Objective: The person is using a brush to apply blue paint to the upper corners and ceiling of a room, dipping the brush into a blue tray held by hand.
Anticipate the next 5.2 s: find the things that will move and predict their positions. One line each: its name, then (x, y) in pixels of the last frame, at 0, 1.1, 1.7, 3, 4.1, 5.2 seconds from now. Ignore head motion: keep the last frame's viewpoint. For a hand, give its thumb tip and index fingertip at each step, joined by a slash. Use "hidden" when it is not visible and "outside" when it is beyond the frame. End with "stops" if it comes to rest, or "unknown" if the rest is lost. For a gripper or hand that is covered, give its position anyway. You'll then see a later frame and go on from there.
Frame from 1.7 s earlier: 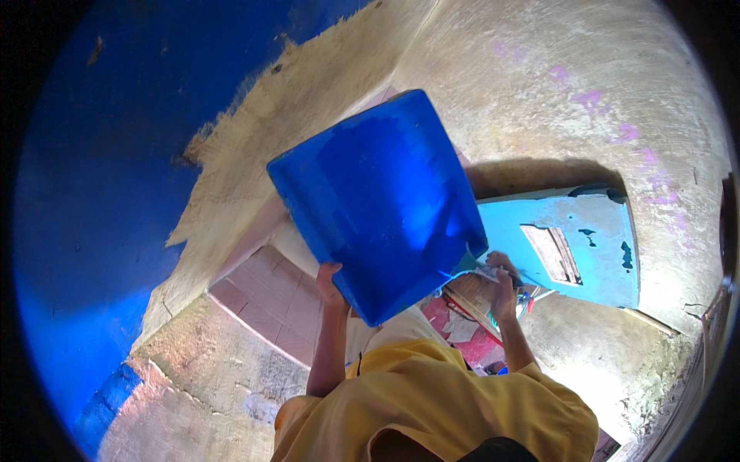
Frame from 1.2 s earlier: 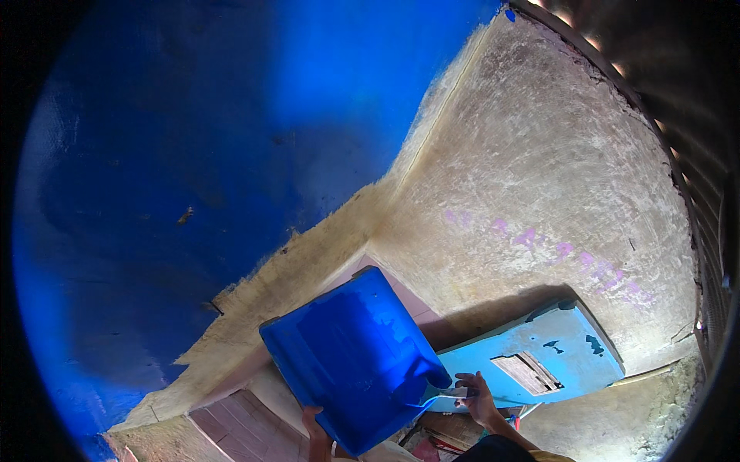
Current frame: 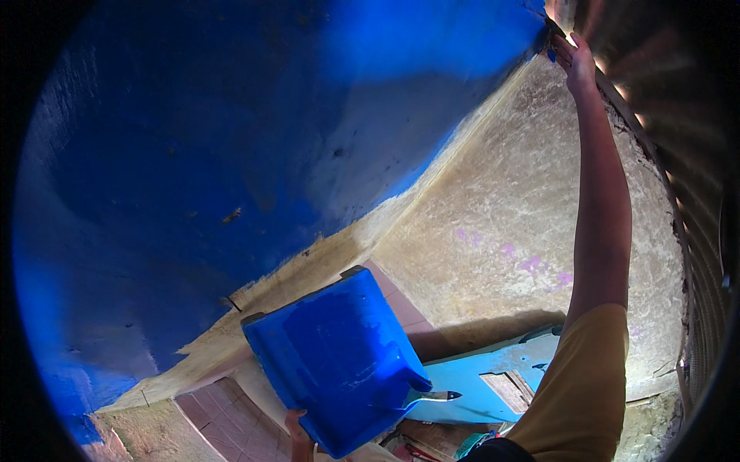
blue plastic paint tray: (336, 357) (350, 358) (343, 359) (370, 376) (371, 365) (366, 371)
wide paintbrush with blue bristles: (414, 396) (423, 399) (422, 402) (443, 395) (420, 368) (406, 374)
left hand: (299, 414)/(303, 396) (308, 410)/(313, 405) (304, 411)/(308, 400) (335, 417)/(336, 408) (333, 409)/(337, 401) (333, 410)/(336, 399)
right hand: (575, 34)/(565, 31) (563, 19)/(553, 20) (476, 345)/(467, 346) (472, 393)/(461, 395) (430, 395)/(429, 382) (425, 393)/(421, 381)

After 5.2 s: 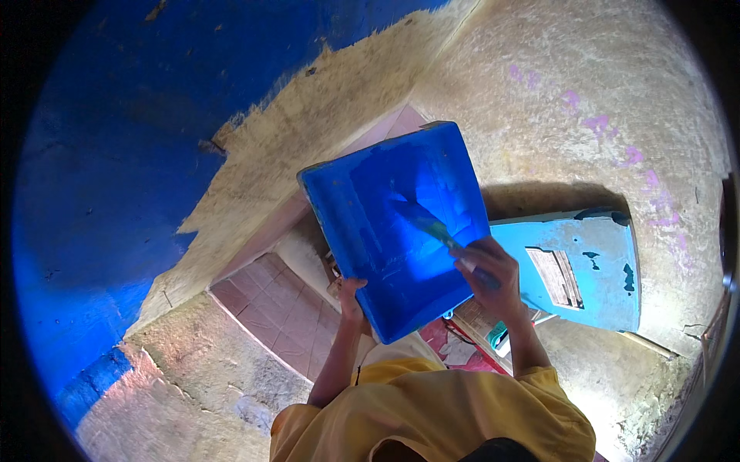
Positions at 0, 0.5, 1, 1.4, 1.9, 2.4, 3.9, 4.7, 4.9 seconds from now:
blue plastic paint tray: (398, 230) (393, 230) (367, 229) (367, 223) (373, 222) (373, 223) (367, 228) stops
wide paintbrush with blue bristles: (443, 236) (537, 161) hidden hidden hidden hidden outside outside (547, 2)
left hand: (358, 279)/(364, 265) (345, 284)/(351, 267) (322, 291)/(331, 273) (322, 290)/(330, 273) (329, 285)/(336, 268) (330, 284)/(336, 265) (324, 289)/(330, 271) stops
right hand: (464, 263)/(460, 247) (585, 185)/(569, 167) unknown

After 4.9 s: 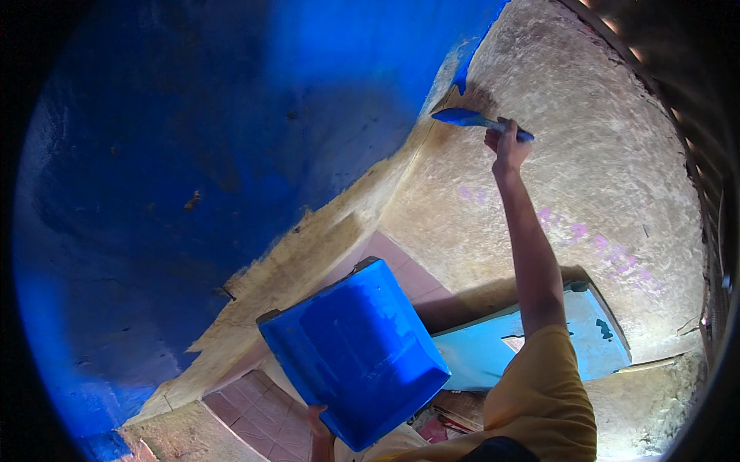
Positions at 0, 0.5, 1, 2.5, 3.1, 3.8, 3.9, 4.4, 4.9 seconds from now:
wide paintbrush with blue bristles: (483, 122) (494, 86) (528, 40) (522, 51) (485, 111) (501, 99) (481, 116) (473, 113) (452, 160)
right hand: (510, 117)/(500, 118) (521, 106)/(507, 97) (563, 40)/(555, 40) (556, 69)/(537, 60) (515, 124)/(502, 118) (526, 116)/(516, 107) (508, 130)/(498, 124) (498, 115)/(489, 112) (477, 168)/(467, 163)

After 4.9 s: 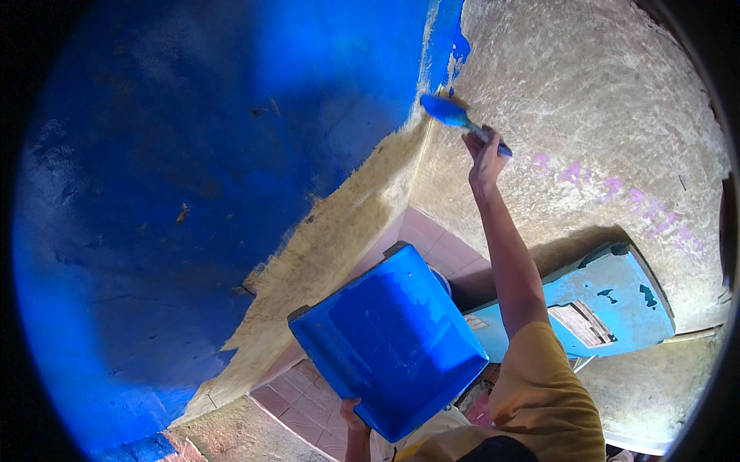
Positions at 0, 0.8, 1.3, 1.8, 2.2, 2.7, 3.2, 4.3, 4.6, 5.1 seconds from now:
wide paintbrush with blue bristles: (466, 124) (461, 130) (451, 129) (493, 35) (468, 120) (518, 5) (482, 32) (483, 67) (469, 65) (450, 141)
right hand: (493, 128)/(483, 124) (483, 126)/(473, 126) (489, 138)/(474, 129) (532, 49)/(511, 40) (497, 110)/(481, 111) (554, 31)/(527, 15) (518, 25)/(506, 29) (521, 77)/(505, 70) (502, 51)/(486, 55) (480, 138)/(466, 138)

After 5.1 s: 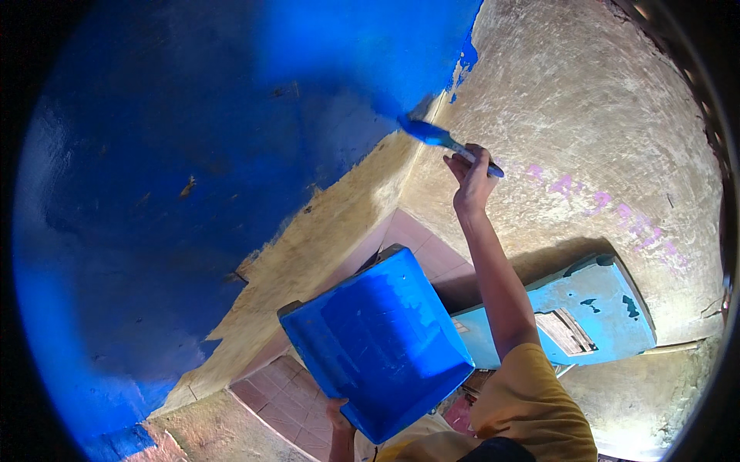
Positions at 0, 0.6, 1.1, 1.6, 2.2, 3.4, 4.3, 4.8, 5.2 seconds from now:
blue plastic paint tray: (377, 342) (377, 340) (373, 341) (373, 345) (373, 345) (365, 359) (356, 352) (366, 340) (377, 337)
wide paintbrush with blue bristles: (451, 144) (497, 27) (439, 110) (431, 157) (504, 14) (362, 210) (415, 324) (456, 379) (473, 375)
left hand: (342, 402)/(343, 382) (342, 399)/(344, 381) (340, 400)/(342, 381) (339, 404)/(342, 387) (340, 405)/(340, 386) (339, 415)/(342, 396) (333, 409)/(332, 393) (336, 403)/(337, 381) (338, 399)/(341, 378)
right hand: (481, 144)/(466, 143) (546, 65)/(516, 42) (475, 106)/(457, 107) (465, 172)/(452, 167) (570, 62)/(525, 31) (384, 244)/(380, 238) (455, 310)/(446, 313) (477, 379)/(473, 377) (475, 372)/(498, 349)

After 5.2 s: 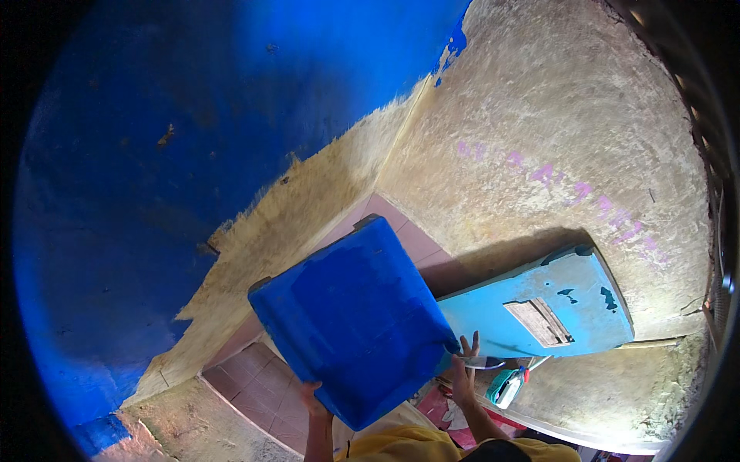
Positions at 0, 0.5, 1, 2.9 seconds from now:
blue plastic paint tray: (354, 320) (361, 320) (383, 334) (430, 287)
wide paintbrush with blue bristles: (452, 360) (465, 358) (462, 360) (483, 354)
left hand: (315, 384)/(317, 363) (313, 378)/(317, 360) (323, 374)/(330, 368) outside
right hand: (455, 357)/(476, 335) (473, 348)/(470, 332) (462, 345)/(455, 339) (493, 336)/(478, 329)

